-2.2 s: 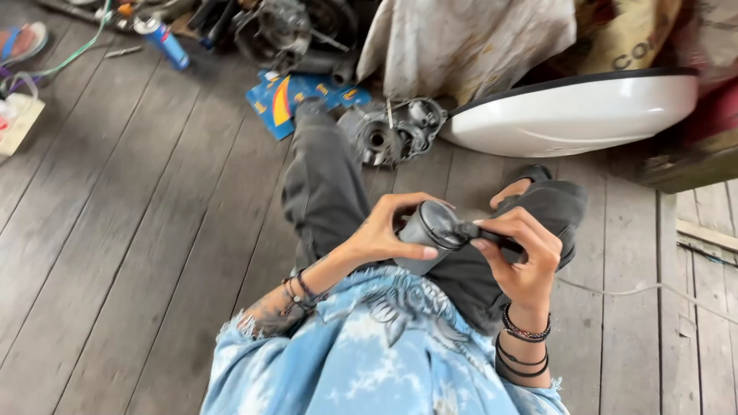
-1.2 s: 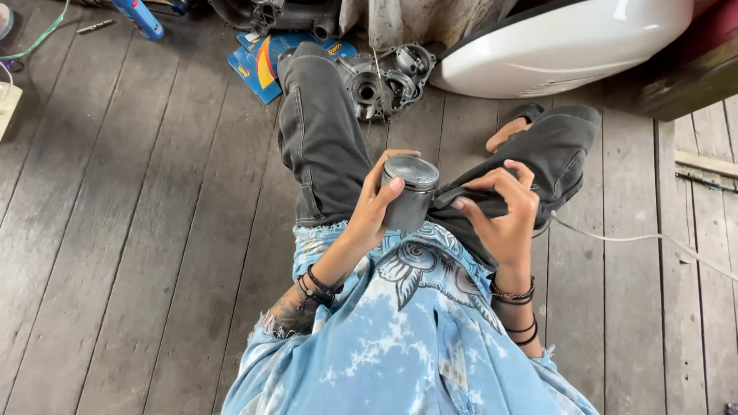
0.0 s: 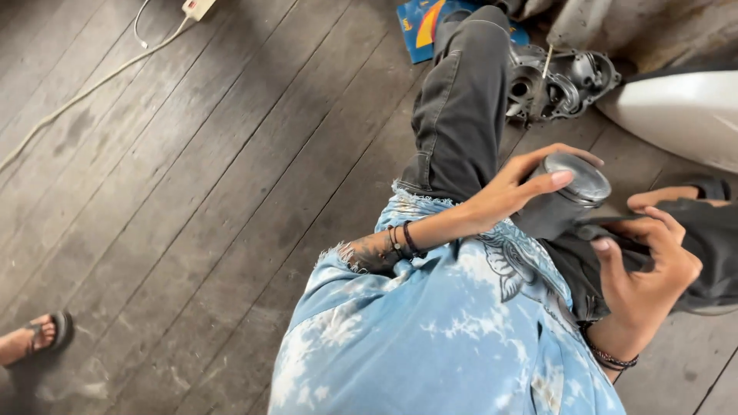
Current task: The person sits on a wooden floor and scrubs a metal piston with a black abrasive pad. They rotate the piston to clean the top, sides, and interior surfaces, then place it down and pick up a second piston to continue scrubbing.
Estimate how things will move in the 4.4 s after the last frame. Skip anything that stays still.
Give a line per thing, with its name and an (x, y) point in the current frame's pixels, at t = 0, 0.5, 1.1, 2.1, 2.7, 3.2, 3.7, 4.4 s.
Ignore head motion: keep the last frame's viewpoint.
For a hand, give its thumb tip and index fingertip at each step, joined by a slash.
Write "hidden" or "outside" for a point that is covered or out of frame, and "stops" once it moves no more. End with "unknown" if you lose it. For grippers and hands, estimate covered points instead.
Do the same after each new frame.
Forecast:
gray metal piston: (564, 194) (562, 199) (566, 198) (555, 180) (558, 187) (559, 195) (566, 181) (563, 175)
black abrasive pad: (608, 232) (585, 248) (601, 241) (559, 242) (585, 232) (588, 235) (560, 237) (585, 232)
left hand: (570, 177)/(597, 166) (564, 192)/(585, 147) (577, 207)/(598, 158) (568, 183)/(579, 138) (573, 200)/(587, 163) (570, 199)/(589, 173) (568, 181)/(577, 145) (568, 185)/(568, 137)
right hand: (594, 233)/(609, 230) (560, 259)/(590, 247) (595, 245)/(614, 241) (541, 244)/(570, 243) (568, 234)/(595, 233) (571, 239)/(597, 236) (550, 238)/(573, 239) (570, 236)/(596, 236)

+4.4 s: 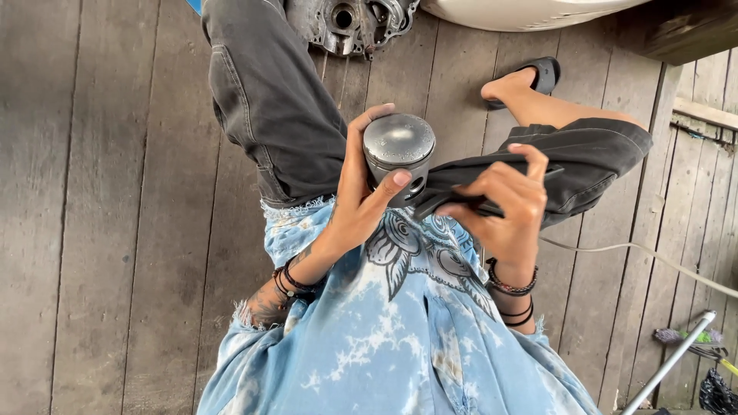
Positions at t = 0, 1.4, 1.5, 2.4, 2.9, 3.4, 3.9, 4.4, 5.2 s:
gray metal piston: (399, 157) (402, 164) (400, 166) (394, 152) (422, 136) (400, 143) (401, 146) (401, 150) (404, 153)
black abrasive pad: (445, 199) (460, 176) (475, 155) (460, 178) (465, 178) (434, 196) (438, 190) (464, 180) (461, 183)
left hand: (407, 172)/(387, 108) (401, 172)/(395, 114) (395, 172)/(394, 115) (389, 165)/(374, 106) (394, 140)/(404, 123) (386, 161)/(388, 119) (390, 157)/(398, 107) (396, 167)/(404, 104) (400, 171)/(409, 108)
right hand: (433, 215)/(456, 196) (443, 189)/(471, 172) (459, 170)/(485, 157) (458, 177)/(461, 176) (454, 177)/(460, 174) (430, 194)/(433, 199) (432, 190)/(436, 191) (454, 175)/(456, 183) (449, 179)/(458, 187)

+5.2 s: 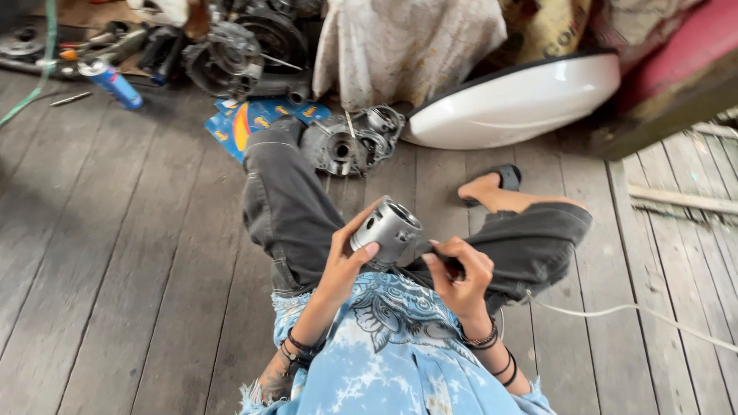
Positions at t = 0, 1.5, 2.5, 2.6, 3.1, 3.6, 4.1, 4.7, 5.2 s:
gray metal piston: (386, 232) (385, 225) (387, 243) (380, 239) stops
black abrasive pad: (435, 254) (421, 246) (423, 265) (421, 261) (412, 268) (423, 256) (413, 270) (420, 259) (427, 250)
left hand: (384, 244)/(388, 201) (367, 229)/(373, 193) (385, 262)/(379, 207) (386, 263)/(377, 195) (385, 256)/(380, 201) (381, 254)/(378, 200) (383, 254)/(379, 201) (379, 259)/(381, 203) (381, 263)/(385, 212)
right hand: (424, 250)/(434, 257) (425, 243)/(426, 243) (419, 275)/(424, 255) (419, 278)/(427, 249) (405, 292)/(418, 256) (413, 276)/(428, 243) (403, 293)/(422, 256) (408, 282)/(425, 249) (417, 268)/(433, 238)

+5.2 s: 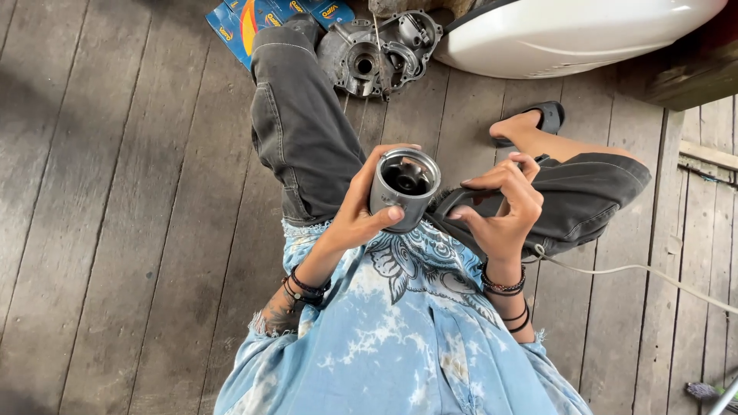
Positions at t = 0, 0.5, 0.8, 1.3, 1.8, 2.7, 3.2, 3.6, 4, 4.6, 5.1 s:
black abrasive pad: (457, 199) (439, 216) (428, 223) (438, 211) (445, 210) (448, 206) (442, 217) (446, 209) (452, 215) (447, 206) (446, 200)
left hand: (404, 211)/(415, 150) (403, 204)/(419, 166) (386, 192)/(409, 171) (384, 197)/(405, 173) (386, 201)/(406, 180) (396, 210)/(413, 179) (398, 212)/(414, 179) (397, 208)/(413, 180) (413, 219)/(423, 169) (413, 213)/(411, 153) (388, 186)/(402, 146)
right hand: (444, 220)/(466, 185) (423, 244)/(445, 207) (414, 251)/(435, 213) (425, 238)/(443, 202) (431, 236)/(448, 200) (437, 231)/(456, 195) (428, 245)/(448, 208) (436, 236)/(454, 197) (439, 240)/(457, 204) (430, 229)/(456, 195) (433, 217)/(460, 189)

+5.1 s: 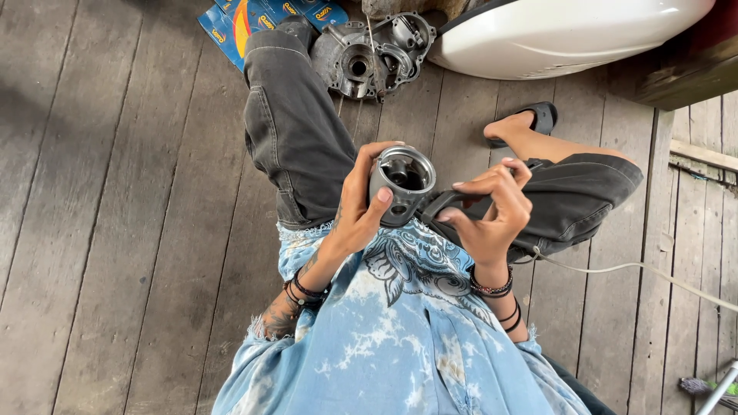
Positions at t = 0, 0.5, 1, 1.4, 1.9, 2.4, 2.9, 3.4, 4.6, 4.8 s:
black abrasive pad: (444, 202) (432, 208) (424, 212) (435, 204) (439, 205) (440, 206) (437, 203) (439, 199) (438, 199) (427, 212)
left hand: (386, 189)/(400, 148) (382, 183)/(394, 143) (379, 180)/(389, 141) (387, 186)/(395, 145) (379, 182)/(402, 152) (379, 179)/(404, 155) (383, 175)/(395, 130) (404, 188)/(398, 139) (397, 190)/(386, 144) (403, 193)/(389, 144)
right hand: (431, 219)/(457, 190) (415, 227)/(439, 199) (407, 231)/(433, 202) (422, 222)/(447, 195) (427, 221)/(449, 194) (428, 222)/(450, 195) (421, 219)/(446, 191) (426, 214)/(452, 189) (423, 215)/(450, 190) (409, 233)/(437, 202)

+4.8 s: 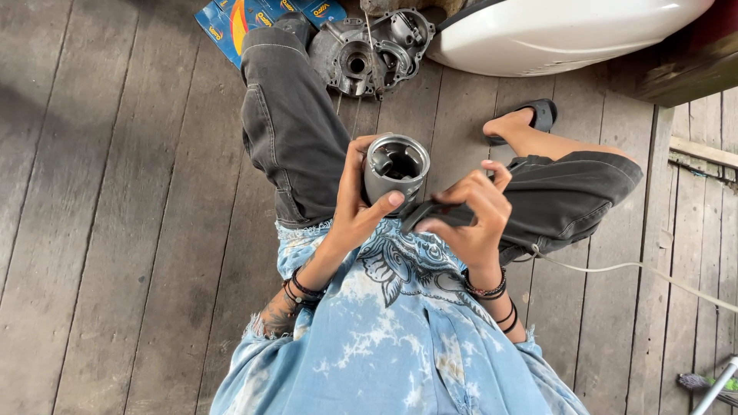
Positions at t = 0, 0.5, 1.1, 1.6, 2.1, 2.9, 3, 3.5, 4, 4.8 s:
gray metal piston: (395, 174) (394, 175) (395, 174) (387, 170) (394, 179) (400, 189) (398, 190) (400, 190) (384, 176) (390, 190)
black abrasive pad: (426, 212) (435, 201) (422, 211) (433, 204) (436, 201) (437, 204) (452, 187) (471, 173) (419, 213) (436, 195)
left hand: (401, 193)/(387, 144) (394, 189)/(387, 144) (403, 196)/(385, 140) (410, 196)/(383, 130) (386, 183)/(391, 137) (385, 181)/(408, 147) (374, 179)/(402, 148) (376, 189)/(402, 144) (374, 174)/(381, 140) (381, 169)/(398, 160)
right hand: (407, 233)/(435, 202) (420, 219)/(445, 191) (403, 231)/(431, 202) (410, 221)/(438, 192) (419, 217)/(447, 189) (421, 227)/(442, 194) (443, 203)/(466, 178) (467, 177)/(473, 166) (413, 214)/(429, 219) (436, 195)/(444, 199)

